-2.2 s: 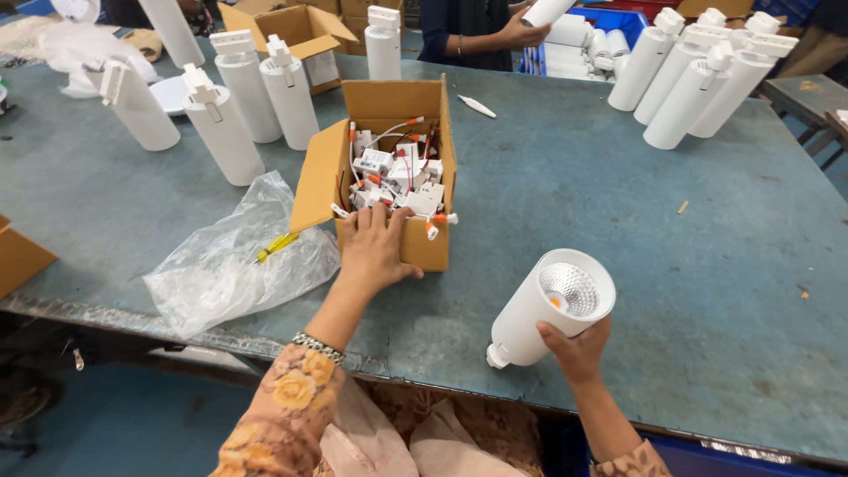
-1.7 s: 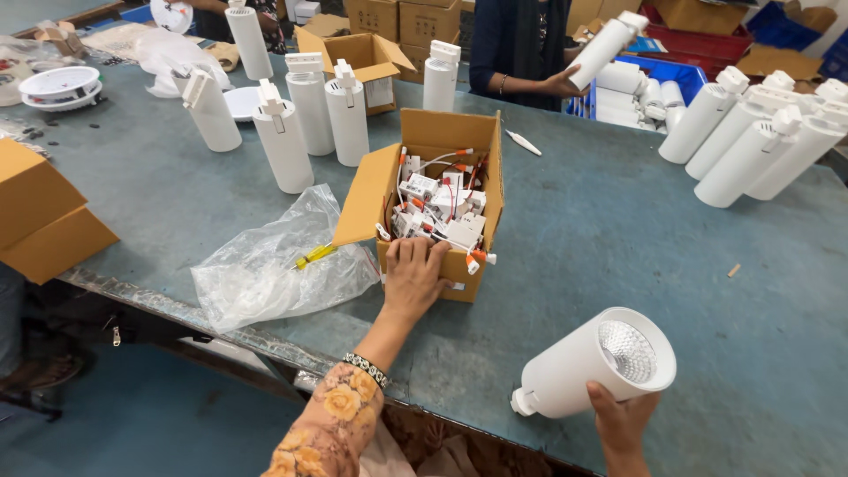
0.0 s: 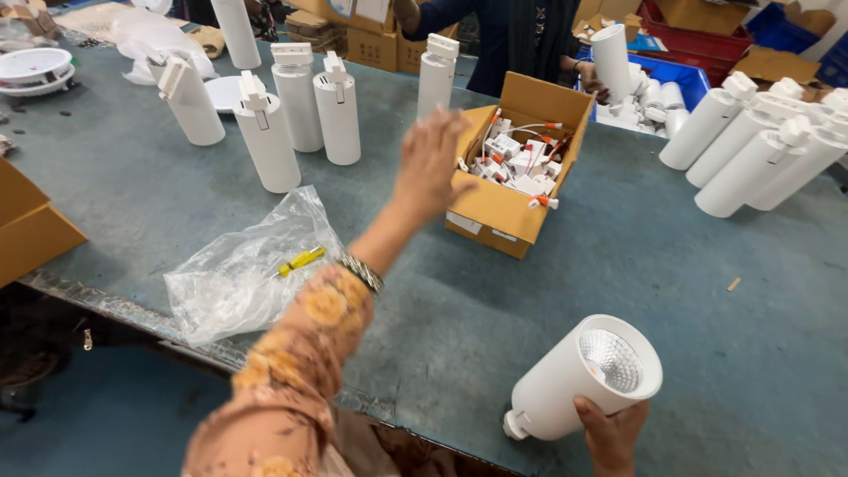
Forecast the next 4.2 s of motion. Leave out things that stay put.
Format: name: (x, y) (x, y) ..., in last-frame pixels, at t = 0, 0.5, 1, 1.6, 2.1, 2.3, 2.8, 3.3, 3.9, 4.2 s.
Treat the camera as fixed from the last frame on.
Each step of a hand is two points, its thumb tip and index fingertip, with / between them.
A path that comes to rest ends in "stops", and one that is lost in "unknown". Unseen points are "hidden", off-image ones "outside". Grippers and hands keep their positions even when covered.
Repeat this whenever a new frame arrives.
white cylindrical track light: (583, 380) (586, 418) (588, 396) (586, 384) (515, 449) (498, 463) outside outside (550, 418) (537, 409)
open, nearly empty cardboard box: (360, 13) (386, 47) (412, 183) (358, 249) (340, 266) stops
white plastic bezel ring: (619, 358) (616, 404) (625, 376) (634, 367) (517, 442) (499, 457) outside outside (553, 416) (542, 407)
left hand: (477, 191)/(467, 121) (430, 45)/outside (335, 144)/(344, 132) (276, 284)/(304, 266) outside outside outside (517, 455)/(515, 435) (520, 387)/(538, 362) (520, 366)/(525, 355)
right hand: (577, 397)/(605, 362) (577, 415)/(611, 375) (581, 414)/(613, 376) (582, 410)/(613, 361) (477, 462)/(530, 389) outside/(519, 405) outside/(528, 470) outside/(559, 476) (524, 475)/(561, 457) (515, 466)/(546, 457)

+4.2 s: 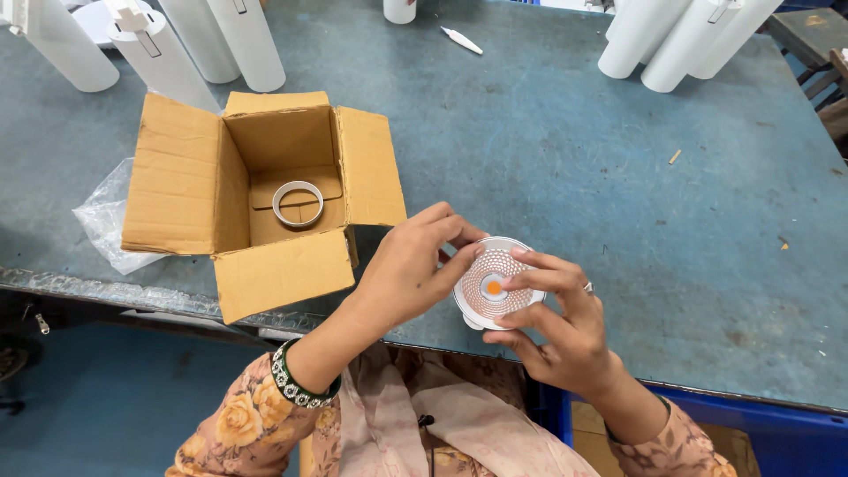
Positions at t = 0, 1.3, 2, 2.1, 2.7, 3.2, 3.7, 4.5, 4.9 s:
white cylindrical track light: (497, 285) (496, 288) (497, 306) (495, 309) (509, 305) (497, 304) (504, 306) (479, 294) (478, 291)
white plastic bezel ring: (501, 282) (501, 287) (512, 298) (510, 300) (526, 293) (510, 300) (513, 299) (482, 291) (479, 288)
left hand: (477, 250)/(481, 239) (473, 259)/(475, 243) (488, 281)/(478, 265) (491, 272)/(481, 265) (486, 283)/(491, 266) (476, 277)/(481, 266) (503, 268)/(496, 257) (454, 333)/(449, 326) (465, 336)/(455, 326)
right hand: (481, 336)/(507, 322) (490, 344)/(510, 325) (504, 349)/(529, 325) (503, 348)/(513, 325) (529, 329)/(533, 316) (501, 347)/(512, 331) (481, 350)/(536, 253) (455, 336)/(497, 240) (455, 329)/(502, 240)

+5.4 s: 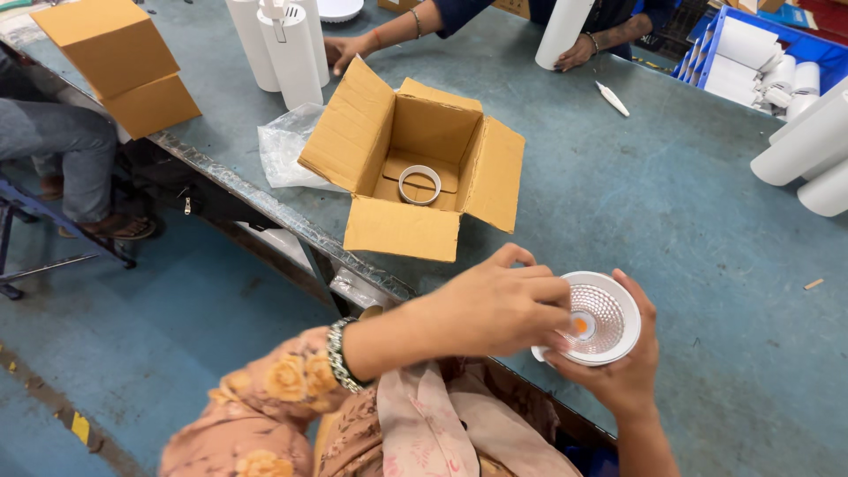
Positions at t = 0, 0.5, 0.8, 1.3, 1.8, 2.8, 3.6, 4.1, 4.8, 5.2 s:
white cylindrical track light: (587, 321) (579, 319) (585, 345) (550, 316) (559, 319) (560, 331) (584, 325) (564, 316) stops
white plastic bezel ring: (592, 318) (583, 316) (587, 347) (549, 313) (559, 317) (558, 330) (588, 323) (566, 312) (560, 318) (566, 320)
left hand: (560, 352)/(564, 341) (597, 372)/(593, 352) (546, 373)/(561, 358) (571, 361)/(565, 342) (576, 371)/(580, 351) (569, 383)/(568, 363) (565, 362)/(582, 360) (570, 364)/(562, 347) (567, 368)/(568, 350) (570, 378)/(557, 359)
right hand: (544, 352)/(619, 272) (538, 335)/(620, 285) (540, 383)/(605, 298) (522, 333)/(588, 283) (523, 339)/(598, 290) (517, 366)/(589, 296) (542, 349)/(622, 295) (536, 335)/(615, 293) (527, 351)/(604, 292) (525, 346)/(598, 297)

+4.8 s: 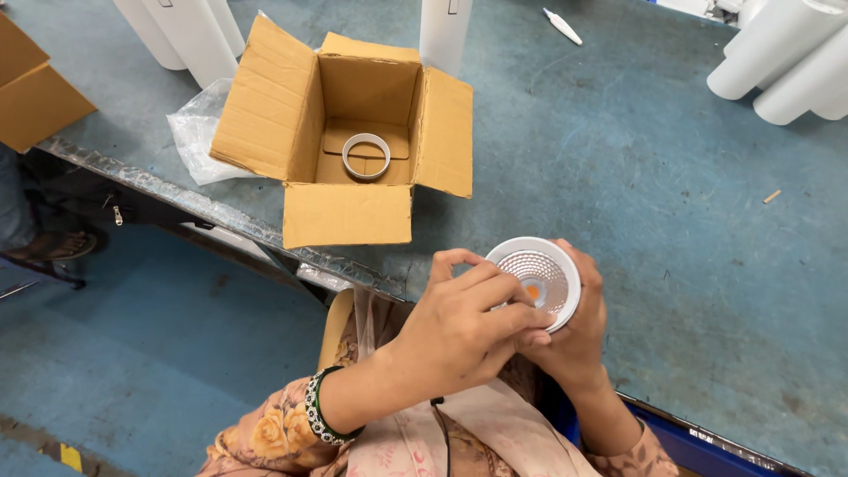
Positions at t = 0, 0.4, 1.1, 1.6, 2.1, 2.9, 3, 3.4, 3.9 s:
white cylindrical track light: (531, 288) (536, 289) (534, 290) (539, 288) (530, 285) (543, 278) (551, 286) stops
white plastic bezel ring: (531, 285) (537, 287) (535, 288) (540, 286) (530, 283) (543, 276) (551, 284) stops
left hand: (542, 339)/(542, 321) (546, 350)/(531, 331) (534, 342)/(530, 321) (509, 330)/(508, 317) (503, 322)/(512, 321) (569, 325)/(567, 307) (538, 321)/(545, 298) (513, 325)/(510, 316) (508, 325)/(520, 313)
right hand: (502, 322)/(575, 250) (499, 318)/(570, 256) (497, 319)/(570, 254) (496, 323)/(570, 248) (492, 322)/(566, 247) (512, 298)/(583, 246) (510, 315)/(583, 249) (515, 333)/(576, 248) (513, 330)/(572, 237)

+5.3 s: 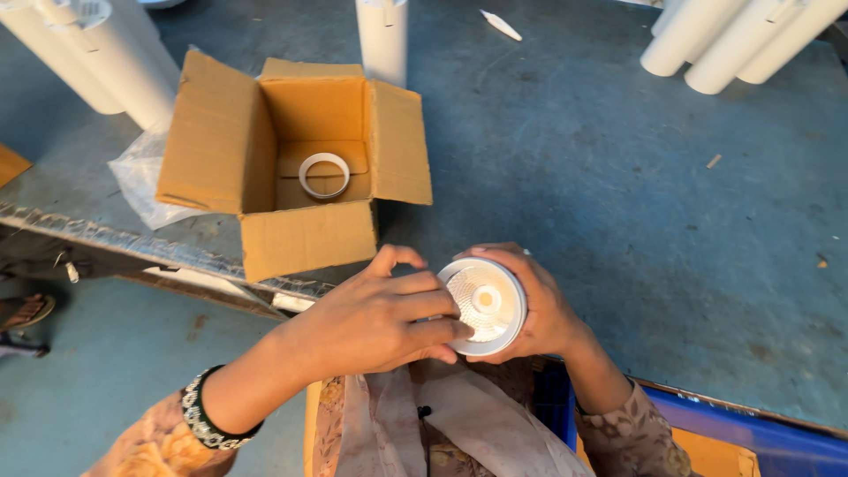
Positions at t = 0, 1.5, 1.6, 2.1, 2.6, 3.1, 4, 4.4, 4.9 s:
white cylindrical track light: (480, 305) (463, 258) (465, 277) (480, 272) (485, 281) (519, 262) (539, 251) (529, 254) (528, 246)
white plastic bezel ring: (478, 306) (457, 259) (461, 279) (474, 272) (475, 282) (511, 251) (548, 222) (555, 226) (567, 211)
left hand: (446, 359)/(453, 336) (478, 300)/(473, 284) (466, 332)/(464, 297) (461, 324)/(462, 300) (464, 336)/(463, 307) (490, 247)/(492, 208) (560, 193)/(554, 174) (549, 191)/(551, 169) (550, 189)/(554, 155)
right hand: (471, 353)/(483, 251) (440, 298)/(487, 214) (444, 321)/(472, 227) (456, 320)/(493, 227) (465, 324)/(487, 230) (494, 310)/(547, 221) (538, 280)/(550, 257) (533, 272)/(554, 260) (544, 264)/(560, 248)

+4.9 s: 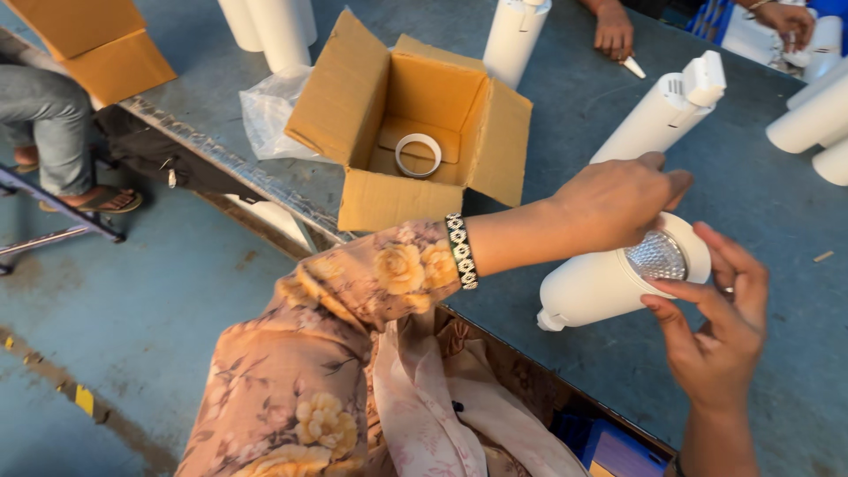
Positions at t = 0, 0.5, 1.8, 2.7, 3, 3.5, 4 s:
white cylindrical track light: (620, 276) (623, 283) (607, 276) (636, 288) (633, 288) (665, 292) (670, 279)
white plastic bezel ring: (665, 253) (667, 267) (613, 183) (455, 136) (443, 175) (434, 179) (434, 179)
left hand: (657, 226)/(671, 193) (641, 235)/(653, 206) (633, 221)/(642, 164) (456, 169)/(472, 103) (468, 185)/(474, 110) (263, 55)/(261, 71) (274, 132)/(263, 125)
right hand: (636, 298)/(657, 286) (635, 310)/(683, 281) (571, 289)/(638, 236) (614, 308)/(645, 270) (596, 312)/(635, 270) (664, 301)/(703, 272) (654, 282)/(707, 251)

